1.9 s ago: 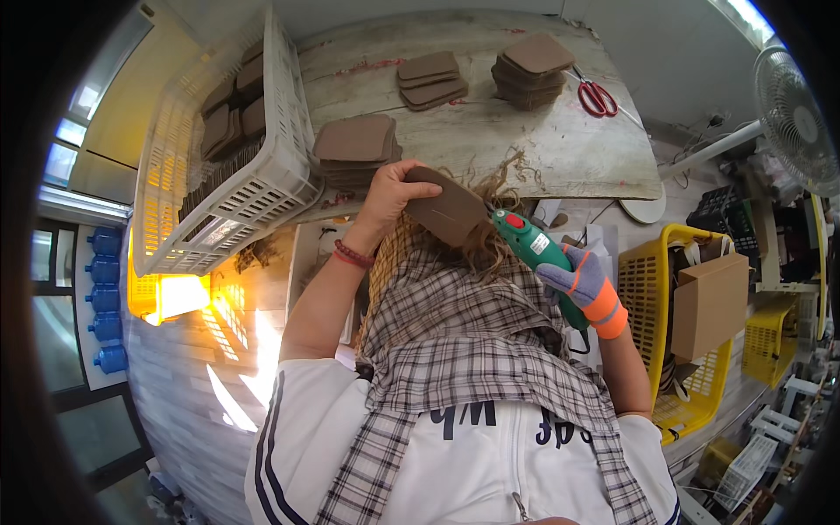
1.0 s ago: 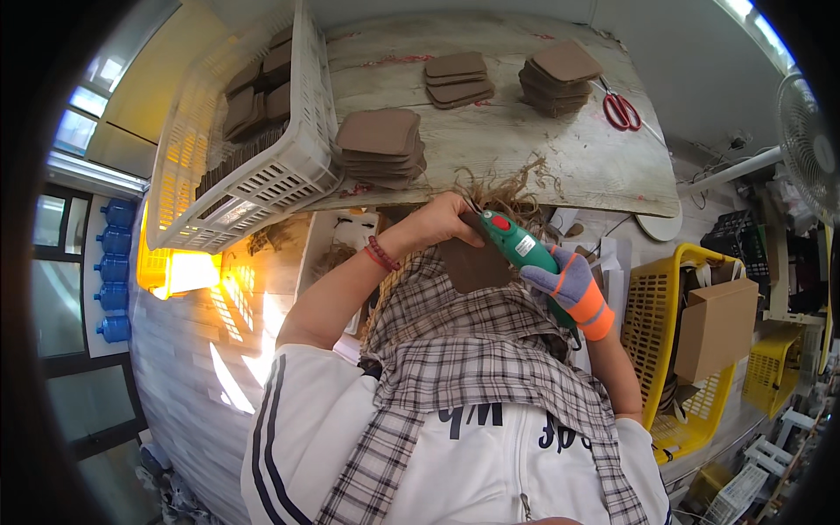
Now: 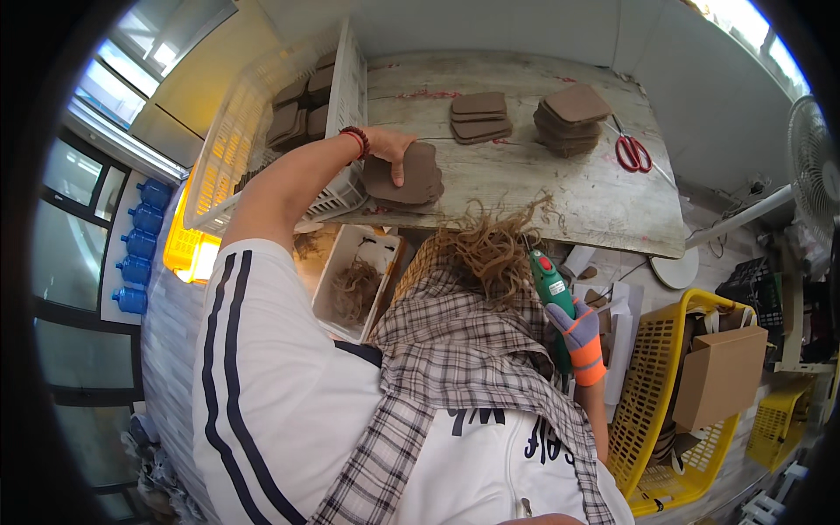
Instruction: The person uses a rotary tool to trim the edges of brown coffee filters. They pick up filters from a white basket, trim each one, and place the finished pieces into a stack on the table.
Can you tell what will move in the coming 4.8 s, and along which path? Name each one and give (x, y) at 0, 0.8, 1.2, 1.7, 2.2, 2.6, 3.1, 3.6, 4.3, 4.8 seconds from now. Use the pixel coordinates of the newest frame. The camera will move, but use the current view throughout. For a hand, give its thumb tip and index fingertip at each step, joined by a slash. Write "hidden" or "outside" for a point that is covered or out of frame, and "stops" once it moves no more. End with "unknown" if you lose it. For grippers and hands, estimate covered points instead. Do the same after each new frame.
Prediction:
green electric trimming tool: (553, 289) (544, 264) (525, 204) (503, 186) (565, 222) (575, 232) (583, 239) (584, 237) (587, 245) (585, 246)
thick stack of brown filters: (403, 175) (428, 175) (432, 179) (437, 186) (188, 135) (212, 176) (228, 158) (311, 130) (303, 139) (308, 139)
left hand: (400, 185)/(414, 149) (428, 187)/(431, 147) (441, 202)/(430, 143) (440, 193)/(445, 166) (200, 134)/(203, 115) (217, 181)/(199, 174) (235, 157)/(209, 159) (330, 142)/(298, 114) (311, 115)/(313, 129) (323, 122)/(295, 121)
right hand: (548, 307)/(555, 302) (537, 281)/(545, 277) (516, 219)/(530, 219) (499, 199)/(512, 204) (565, 231)/(569, 242) (575, 241)/(577, 252) (583, 247)/(585, 258) (583, 249)/(586, 259) (584, 257)/(585, 264) (582, 258)/(586, 267)

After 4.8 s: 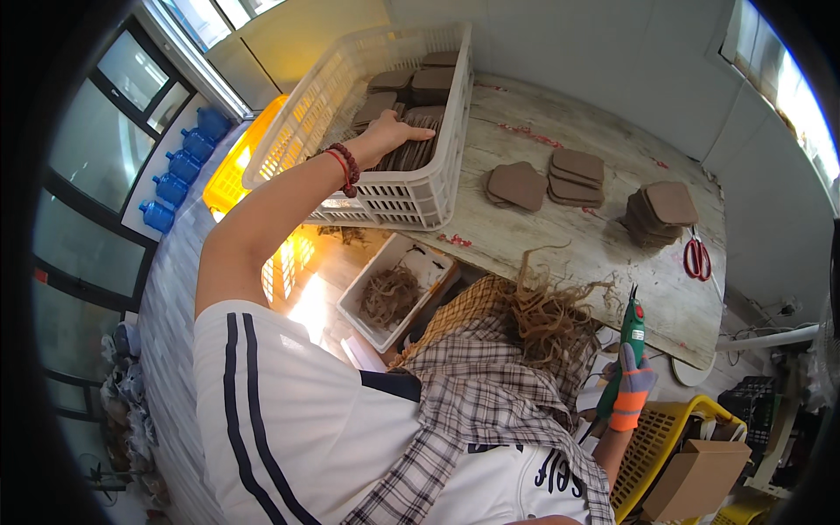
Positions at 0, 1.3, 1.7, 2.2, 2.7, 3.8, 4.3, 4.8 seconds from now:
green electric trimming tool: (633, 335) (627, 338) (627, 342) (633, 346) (621, 355) (611, 259) (591, 233) (641, 321)
thin stack of brown filters: (516, 186) (516, 186) (516, 186) (516, 186) (515, 197) (531, 205) (517, 204) (285, 151)
left hand: (431, 130)/(396, 114) (430, 130)/(428, 123) (425, 124)/(423, 118) (487, 131)/(485, 120) (515, 201)/(507, 168) (511, 208)/(516, 194) (501, 205)/(501, 182) (281, 142)/(275, 140)
right hand: (627, 345)/(626, 353) (623, 350)/(622, 354) (622, 352)/(620, 357) (626, 356)/(625, 362) (613, 365)/(614, 367) (604, 271)/(607, 281) (589, 246)/(594, 254) (638, 328)/(636, 338)

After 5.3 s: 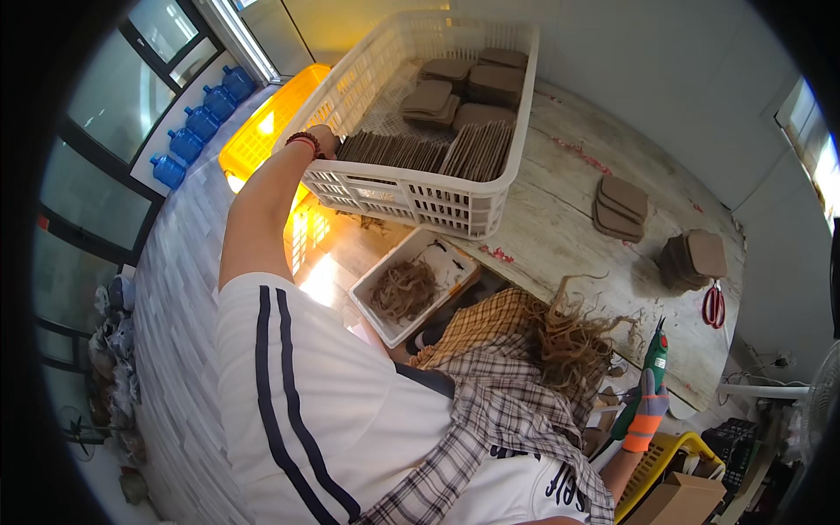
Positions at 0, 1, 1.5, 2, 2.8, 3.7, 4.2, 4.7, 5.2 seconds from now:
green electric trimming tool: (655, 364) (647, 388) (629, 399) (623, 378) (637, 372) (654, 377) (636, 394) (616, 390) (611, 387)
staggered stack of brown filters: (619, 209) (634, 215) (647, 276) (652, 317) stops
brown rounded filter piece: hidden (656, 210) (661, 264) (645, 285) (689, 319) (672, 357) (662, 360) (632, 369) (620, 363)
left hand: (329, 162)/(327, 149) (621, 183)/(622, 174) (608, 249)/(611, 228) (594, 258)/(591, 235) (636, 287)/(636, 268) (632, 341)/(645, 318) (604, 326)/(626, 312) (581, 340)/(605, 329) (568, 329)/(590, 324)
right hand: (652, 370)/(647, 378) (637, 397)/(635, 401) (618, 407)/(620, 407) (611, 390)/(614, 392) (623, 384)/(627, 379) (640, 387)/(641, 386) (624, 409)/(628, 404) (604, 406)/(612, 397) (601, 404)/(603, 399)

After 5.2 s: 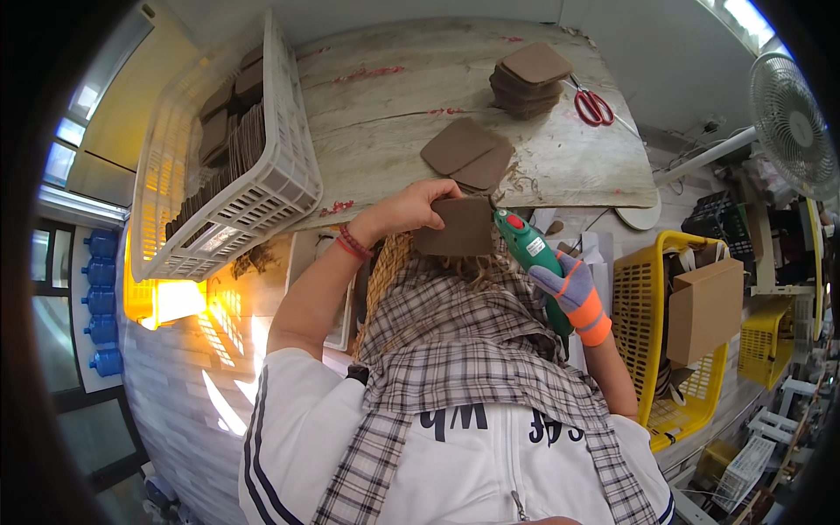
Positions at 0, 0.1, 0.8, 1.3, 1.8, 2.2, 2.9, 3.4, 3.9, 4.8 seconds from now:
green electric trimming tool: (530, 248) (530, 252) (513, 261) (509, 251) (500, 244) (524, 242) (533, 243) (540, 214) (543, 211) (558, 226)
brown rounded filter piece: (453, 226) (448, 226) (451, 241) (442, 230) (448, 237) (384, 174) (424, 144) stops
brown rounded filter piece: (457, 146) (457, 146) (457, 146) (457, 146) (457, 146) (457, 146) (464, 140) (462, 123) (486, 139) (486, 172)
left hand: (443, 226)/(462, 206) (438, 220)/(451, 201) (452, 232)/(467, 194) (436, 215)/(446, 167) (445, 217)/(453, 172) (373, 156)/(368, 133) (449, 155)/(428, 142) (465, 141)/(458, 129) (490, 157)/(484, 143) (469, 185)/(475, 163)
right hand: (531, 272)/(534, 264) (530, 275)/(533, 268) (517, 281)/(520, 271) (509, 273)/(514, 260) (500, 267)/(504, 255) (521, 263)/(527, 253) (529, 260)/(534, 258) (532, 233)/(537, 230) (534, 229)/(539, 226) (556, 247)/(559, 240)

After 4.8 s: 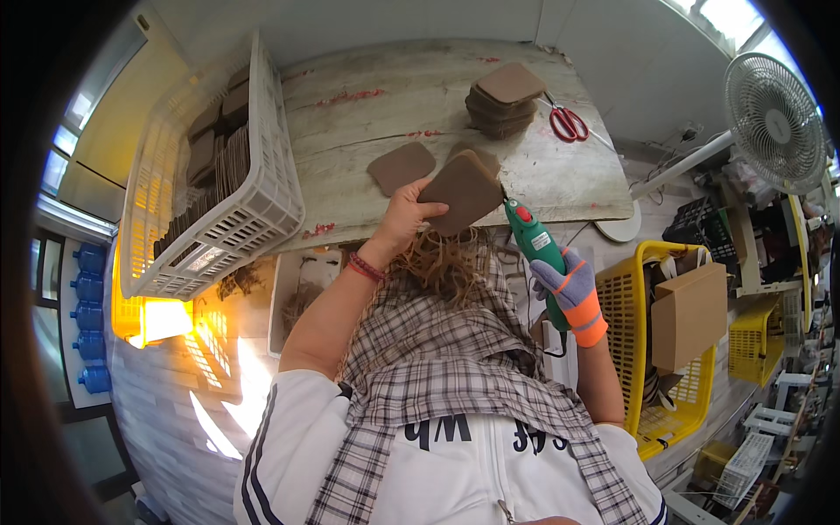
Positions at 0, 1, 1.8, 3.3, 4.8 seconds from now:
green electric trimming tool: (535, 243) (512, 259) (501, 263) (530, 264) (522, 257)
brown rounded filter piece: (461, 193) (430, 223) (439, 247) (374, 167) (359, 175)
left hand: (447, 206)/(453, 184) (419, 214)/(415, 202) (441, 235)/(444, 224) (369, 148)/(385, 146) (457, 172)/(442, 166)
right hand: (533, 264)/(537, 256) (515, 282)/(517, 277) (501, 288)/(507, 279) (527, 280)/(531, 282) (516, 273)/(520, 273)

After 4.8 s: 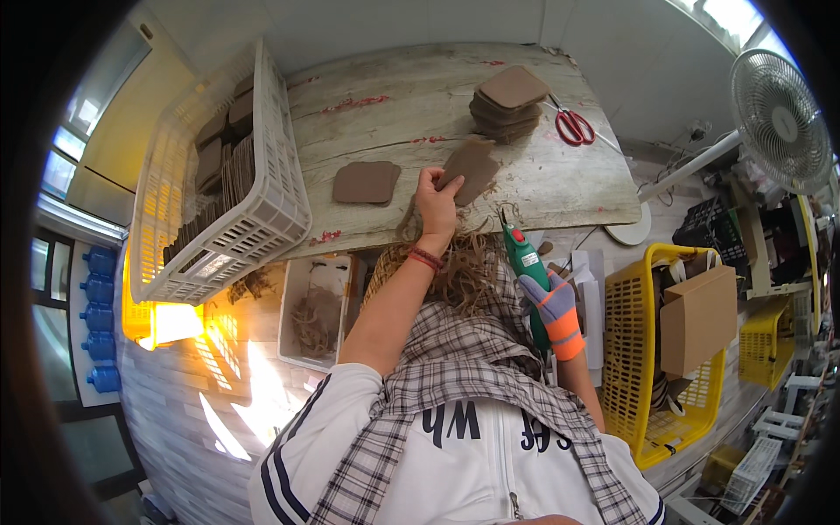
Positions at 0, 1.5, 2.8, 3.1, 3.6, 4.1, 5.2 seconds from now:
green electric trimming tool: (528, 262) (550, 251) (516, 274) (510, 270) (515, 256) (532, 265) (527, 244)
brown rounded filter piece: (469, 171) (480, 201) (447, 241) (454, 255) (388, 200) (360, 179) (360, 179)
left hand: (463, 177)/(447, 172) (468, 213)/(471, 193) (446, 223)/(445, 213) (458, 241)/(458, 229) (381, 183)/(379, 171) (460, 185)/(435, 163) (475, 193)/(469, 179)
right hand: (522, 279)/(526, 278) (545, 273)/(550, 267) (518, 296)/(524, 291) (513, 293)/(518, 288) (514, 277)/(517, 273) (532, 282)/(536, 283) (520, 262)/(525, 261)

